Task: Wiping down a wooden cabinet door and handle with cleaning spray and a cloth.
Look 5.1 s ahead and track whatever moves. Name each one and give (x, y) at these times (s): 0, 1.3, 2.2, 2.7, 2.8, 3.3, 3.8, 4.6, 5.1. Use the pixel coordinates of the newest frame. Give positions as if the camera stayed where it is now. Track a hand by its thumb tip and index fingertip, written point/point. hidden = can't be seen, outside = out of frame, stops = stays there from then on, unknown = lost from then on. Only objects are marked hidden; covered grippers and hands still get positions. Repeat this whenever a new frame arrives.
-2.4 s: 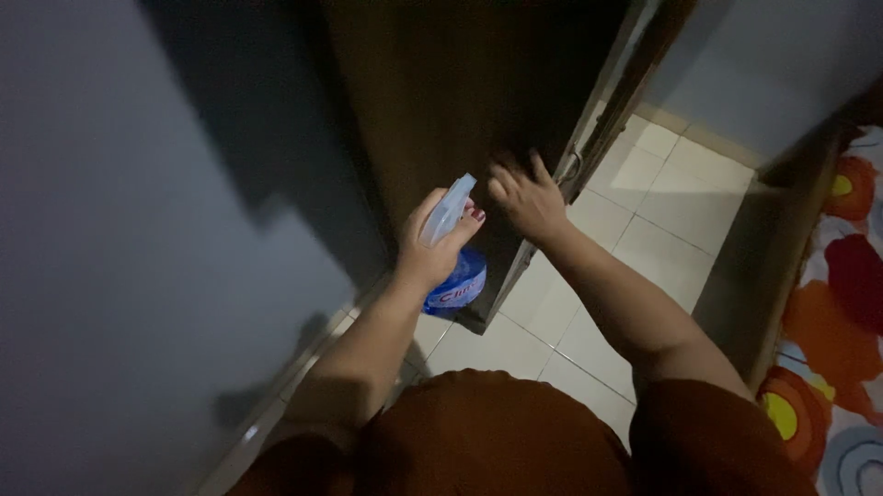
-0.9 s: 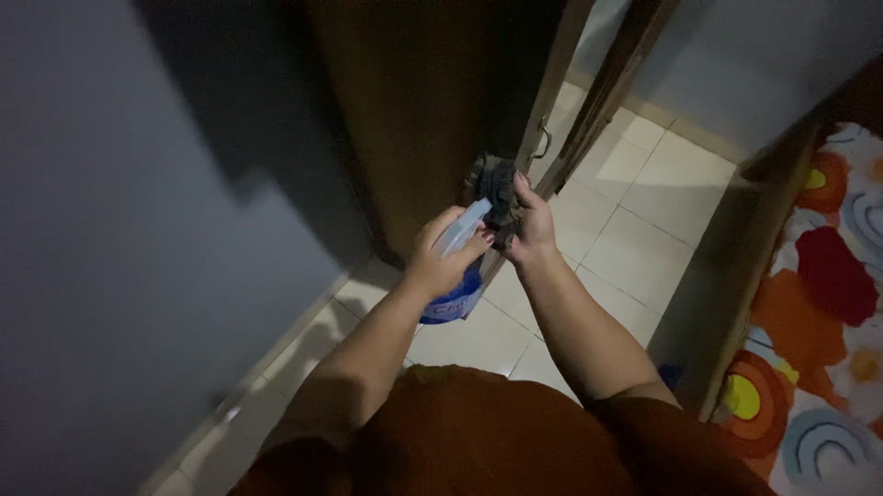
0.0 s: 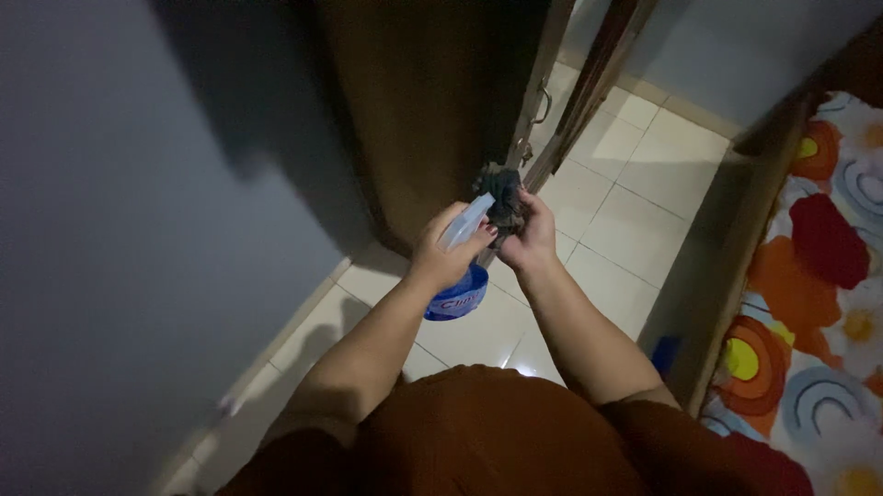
blue spray bottle: (457, 267) (394, 228) (402, 219) (406, 215) (405, 214) (401, 201) (407, 199) (428, 208) (432, 213)
dark camouflage cloth: (501, 200) (506, 157) (498, 76) (498, 150) (513, 121) (494, 136) (504, 41) (506, 35) (521, 34)
left hand: (493, 233)/(484, 220) (425, 199)/(425, 193) (431, 191)/(428, 184) (436, 186)/(433, 180) (436, 184)/(433, 180) (431, 171)/(427, 166) (438, 168)/(435, 164) (456, 177)/(453, 173) (462, 182)/(456, 176)
right hand: (521, 190)/(501, 177) (498, 164)/(499, 155) (479, 84)/(481, 67) (477, 162)/(469, 140) (484, 122)/(481, 108) (462, 148)/(453, 128) (476, 42)/(466, 17) (467, 52)/(448, 23) (483, 57)/(463, 24)

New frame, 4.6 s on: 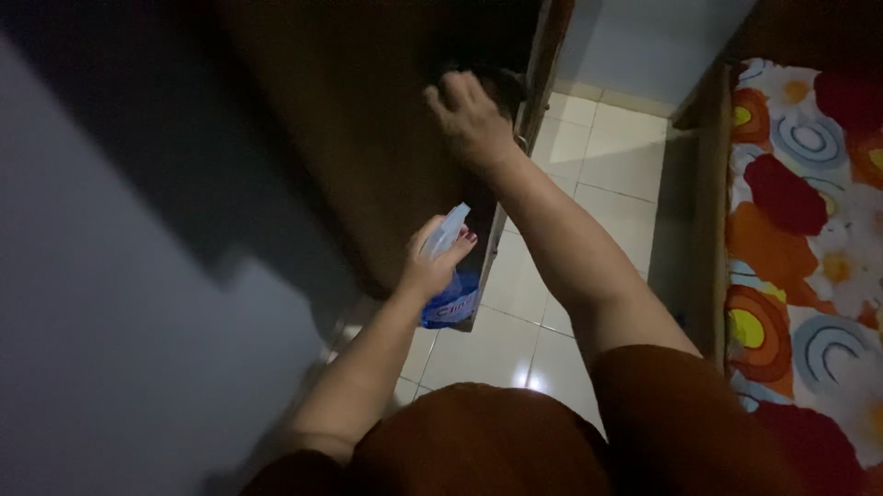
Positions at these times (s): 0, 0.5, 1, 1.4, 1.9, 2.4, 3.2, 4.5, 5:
blue spray bottle: (448, 276) (455, 280) (457, 284) (531, 291) (633, 309) (667, 286) (688, 178) (699, 108) (701, 103)
dark camouflage cloth: (486, 91) (503, 89) (511, 177) (601, 225) (686, 254) (722, 240) (751, 148) (736, 104) (731, 112)
left hand: (471, 239)/(465, 235) (478, 243)/(469, 237) (479, 247)/(474, 243) (566, 264)/(563, 249) (679, 291)/(667, 276) (716, 269)/(701, 255) (733, 164)/(724, 155) (725, 103)/(724, 98) (723, 97)/(722, 93)
right hand: (449, 113)/(426, 90) (468, 116)/(444, 91) (474, 200)/(470, 181) (641, 203)/(613, 195) (727, 237)/(700, 228) (754, 232)/(729, 220) (788, 139)/(759, 122) (771, 101)/(743, 90) (759, 109)/(738, 101)

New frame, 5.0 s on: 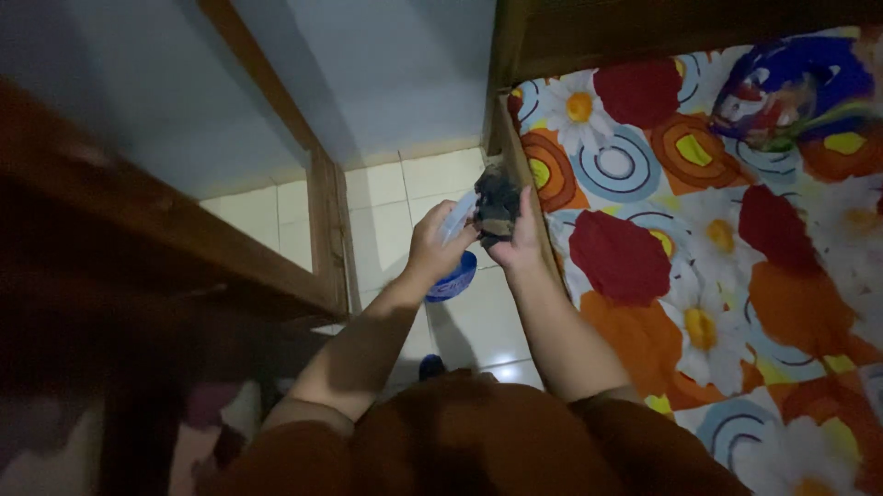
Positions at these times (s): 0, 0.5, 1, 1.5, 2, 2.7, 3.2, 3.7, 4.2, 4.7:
blue spray bottle: (451, 254) (449, 217) (461, 186) (447, 143) (443, 120) (430, 146) (427, 148) (435, 148) (447, 160) (451, 172)
dark camouflage cloth: (497, 205) (504, 185) (512, 168) (516, 104) (510, 99) (489, 132) (485, 162) (474, 125) (499, 132) (521, 190)
left hand: (476, 229)/(468, 214) (466, 192)/(459, 183) (475, 167)/(469, 157) (461, 123)/(455, 116) (455, 104)/(452, 94) (440, 131)/(438, 123) (438, 137)/(436, 130) (444, 138)/(441, 129) (458, 150)/(455, 143) (463, 164)/(459, 153)
right hand: (530, 184)/(493, 182) (534, 163)/(505, 167) (532, 142)/(513, 147) (505, 100)/(517, 96) (501, 118)/(502, 106) (479, 145)/(473, 133) (484, 180)/(479, 166) (456, 147)/(453, 133) (481, 150)/(480, 140) (518, 205)/(518, 203)

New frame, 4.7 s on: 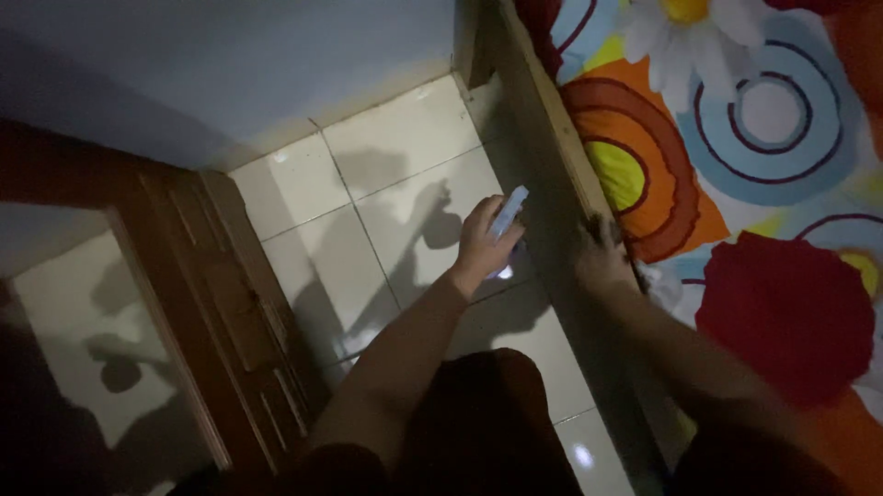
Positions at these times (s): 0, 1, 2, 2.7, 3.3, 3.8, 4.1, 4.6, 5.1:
blue spray bottle: (502, 238) (498, 227) (471, 213) (489, 237) (504, 267) (506, 279) (485, 315) outside hidden
dark camouflage cloth: (602, 236) (559, 112) (550, 181) (591, 238) (589, 276) (562, 241) (598, 295) (513, 273) outside
left hand: (521, 227)/(515, 206) (514, 212)/(507, 191) (485, 200)/(479, 183) (506, 229)/(503, 212) (519, 260)/(514, 240) (524, 267)/(517, 250) (503, 297)/(492, 273) outside/(439, 488) unknown
right hand: (597, 262)/(595, 253) (540, 134)/(546, 92) (534, 156)/(532, 132) (577, 266)/(576, 249) (574, 256)/(571, 235) (535, 220)/(529, 187) (577, 285)/(582, 270) (569, 221)/(540, 190) unknown

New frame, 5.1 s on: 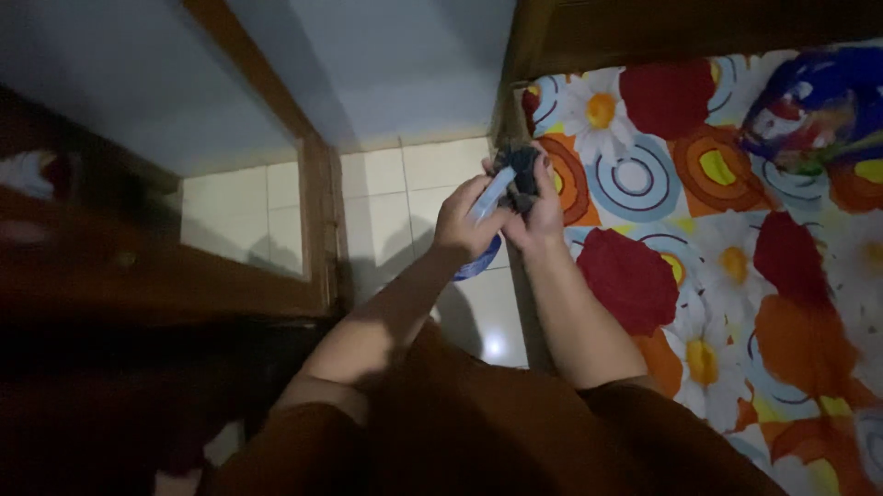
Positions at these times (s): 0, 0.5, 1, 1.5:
blue spray bottle: (480, 231) (448, 242) (437, 232) (418, 270)
dark camouflage cloth: (519, 176) (493, 165) (468, 153) (426, 193)
left hand: (503, 211)/(501, 187) (470, 216)/(468, 203) (455, 201)/(451, 186) (422, 236)/(409, 215)
right hand: (547, 159)/(526, 147) (526, 145)/(487, 143) (499, 126)/(463, 128) (435, 156)/(407, 163)

